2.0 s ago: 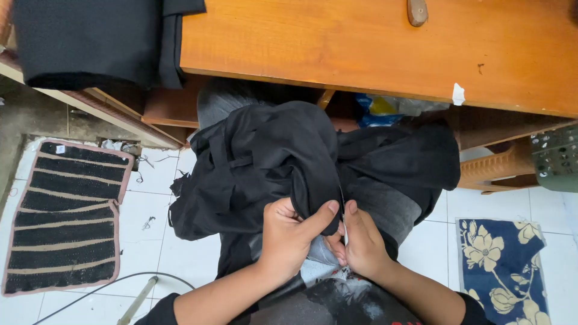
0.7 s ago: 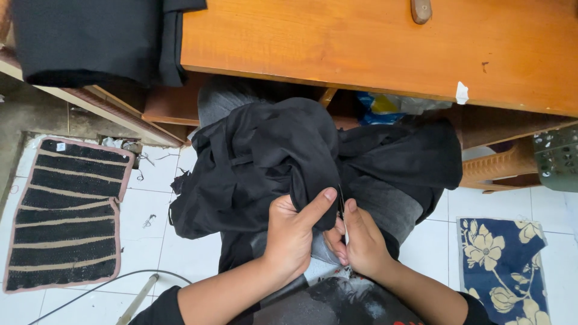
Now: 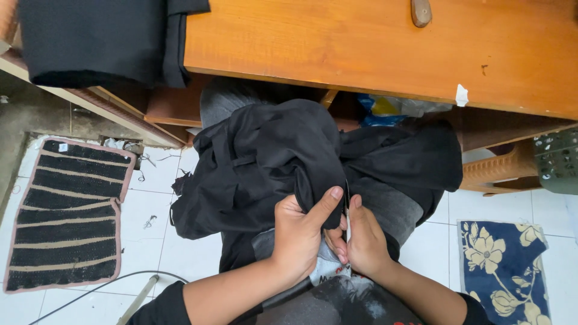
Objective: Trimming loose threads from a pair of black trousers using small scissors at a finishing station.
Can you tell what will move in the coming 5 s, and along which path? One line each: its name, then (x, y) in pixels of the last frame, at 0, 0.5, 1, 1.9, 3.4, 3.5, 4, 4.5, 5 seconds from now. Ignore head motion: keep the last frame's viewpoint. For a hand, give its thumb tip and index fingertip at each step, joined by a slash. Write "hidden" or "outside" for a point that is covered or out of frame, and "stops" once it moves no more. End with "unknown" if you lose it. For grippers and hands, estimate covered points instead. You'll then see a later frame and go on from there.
left hand: (339, 190)/(338, 224) (337, 190)/(338, 221) (339, 190)/(340, 225) (336, 196)/(343, 224) (336, 204)/(337, 224) (329, 203)/(335, 217) (326, 195)/(318, 198) (329, 191)/(319, 203) (334, 178)/(320, 203)
right hand: (356, 195)/(339, 255) (353, 197)/(340, 253) (352, 195)/(342, 252) (352, 193)/(342, 250) (349, 190)/(346, 241) (348, 192)/(345, 246) (348, 199)/(340, 233) stops

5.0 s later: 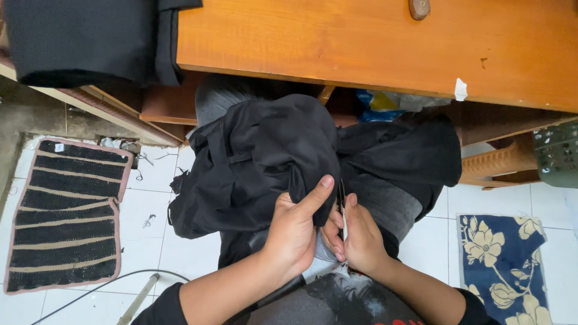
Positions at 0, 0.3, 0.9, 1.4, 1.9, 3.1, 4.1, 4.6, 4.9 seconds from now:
black trousers: (294, 158) (295, 155) (305, 164) (315, 164) (301, 155) (304, 172) (301, 170) stops
small thread scissors: (343, 209) (344, 206) (392, 161) (419, 175) (419, 190) (374, 221) (341, 225) stops
left hand: (330, 177)/(316, 203) (335, 166)/(321, 199) (343, 199)/(356, 181) (304, 191)/(276, 214) (348, 204)/(339, 196) (340, 238)/(335, 228) (337, 237)/(328, 228) stops
right hand: (354, 194)/(340, 231) (358, 192)/(327, 241) (359, 166)/(382, 179) (374, 170)/(406, 187) (365, 185)/(405, 203) (388, 204)/(373, 219) (355, 200)/(369, 231) stops

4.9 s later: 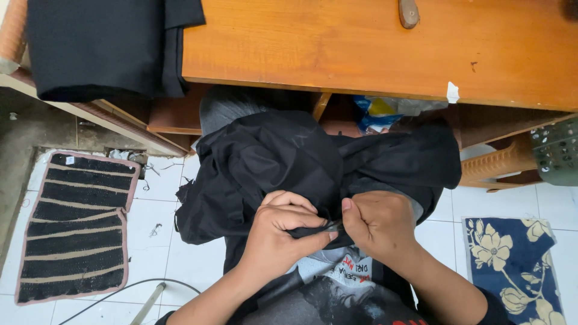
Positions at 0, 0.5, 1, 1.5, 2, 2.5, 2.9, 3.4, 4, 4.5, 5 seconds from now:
small thread scissors: (337, 225) (333, 226) (330, 226) (328, 227) (326, 227) (359, 200) (383, 202) (408, 203) (413, 181) (398, 175) (412, 175)
left hand: (337, 235)/(328, 228) (337, 236)/(331, 227) (336, 236)/(332, 230) (335, 236)/(331, 231) (334, 233)/(330, 231) (310, 221)/(306, 218) (304, 216)/(292, 203) (310, 217)/(297, 211) (291, 195)/(278, 201) (300, 206)/(279, 210) (299, 205)/(276, 210)
right hand: (347, 199)/(364, 229) (344, 201)/(357, 231) (340, 202)/(346, 233) (337, 203)/(355, 232) (336, 203)/(355, 232) (370, 182)/(373, 217) (341, 216)/(380, 220) (358, 215)/(401, 222) (368, 195)/(406, 201) (350, 197)/(393, 193) (368, 187)/(404, 191)

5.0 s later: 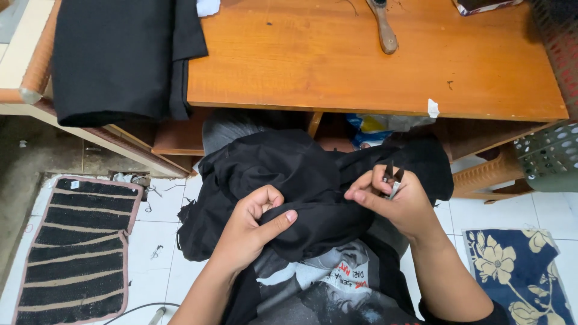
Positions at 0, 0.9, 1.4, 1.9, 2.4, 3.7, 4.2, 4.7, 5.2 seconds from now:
small thread scissors: (394, 181) (389, 179) (387, 183) (362, 197) (358, 205) (366, 194) (372, 206) (390, 198) (381, 178)
left hand: (294, 211)/(272, 217) (294, 212)/(274, 216) (296, 214)/(275, 216) (293, 213)/(273, 217) (293, 215)/(273, 219) (292, 217)/(272, 221) (289, 216)/(269, 222) (282, 206)/(258, 214) (269, 189)/(263, 188)
right hand: (356, 194)/(388, 196) (359, 180)/(375, 196) (350, 192)/(382, 202) (366, 182)/(383, 209) (359, 188)/(384, 213) (369, 178)/(380, 209) (373, 189)/(396, 213) (350, 218)/(384, 212) (357, 188)/(379, 186)

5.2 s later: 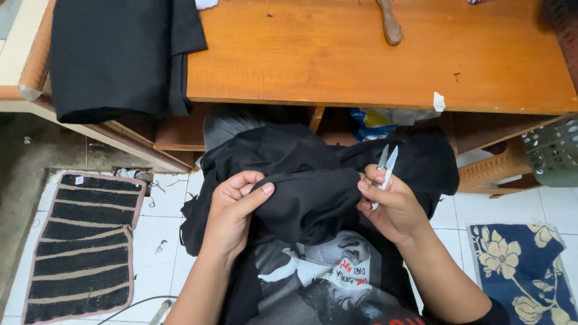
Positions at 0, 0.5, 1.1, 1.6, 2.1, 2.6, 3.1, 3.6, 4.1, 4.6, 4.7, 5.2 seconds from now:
small thread scissors: (384, 174) (357, 211) (325, 216) (322, 217) (322, 218) (319, 218) (316, 222) (316, 224) (315, 225) (315, 223) (315, 223) (319, 218)
left hand: (269, 186)/(263, 185) (305, 223)/(303, 214) (314, 228)/(311, 215) (312, 226)/(310, 217) (313, 228)/(311, 219) (315, 227)/(311, 219) (314, 228)/(315, 223) (317, 229)/(314, 223) (316, 229)/(315, 227) (319, 228)/(312, 231) (319, 228)/(312, 230) (317, 226)/(314, 223)
right hand: (359, 185)/(382, 183) (360, 187)/(378, 210) (332, 193)/(354, 219) (328, 193)/(350, 218) (328, 194)/(347, 218) (326, 195)/(343, 221) (321, 197)/(337, 222) (324, 198)/(338, 219) (321, 201)/(339, 223) (320, 199)/(328, 225) (322, 199)/(327, 226) (324, 197)/(342, 221)

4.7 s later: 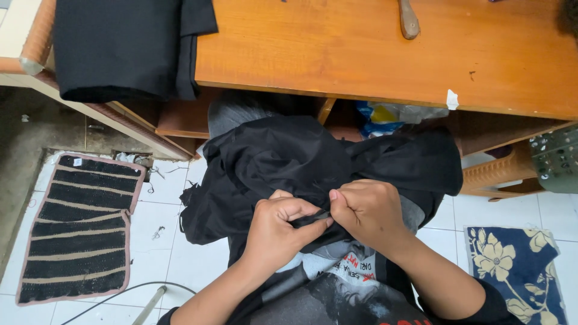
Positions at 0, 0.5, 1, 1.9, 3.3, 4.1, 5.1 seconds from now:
black trousers: (303, 173) (303, 174) (307, 172) (287, 178) (289, 179) (296, 176) (300, 175)
small thread scissors: (326, 215) (331, 210) (412, 195) (404, 245) (373, 213) (402, 211) hidden
left hand: (330, 220)/(323, 222) (328, 218)/(326, 216) (304, 215)/(298, 189) (251, 193)/(258, 209) (291, 203)/(293, 223) (323, 218)/(295, 195) (330, 220)/(298, 196)
right hand: (335, 191)/(338, 219) (337, 189)/(355, 215) (374, 199)/(405, 209) (357, 235)/(389, 243) (337, 212)/(369, 224) (373, 225)/(395, 211) (342, 214)/(350, 227)

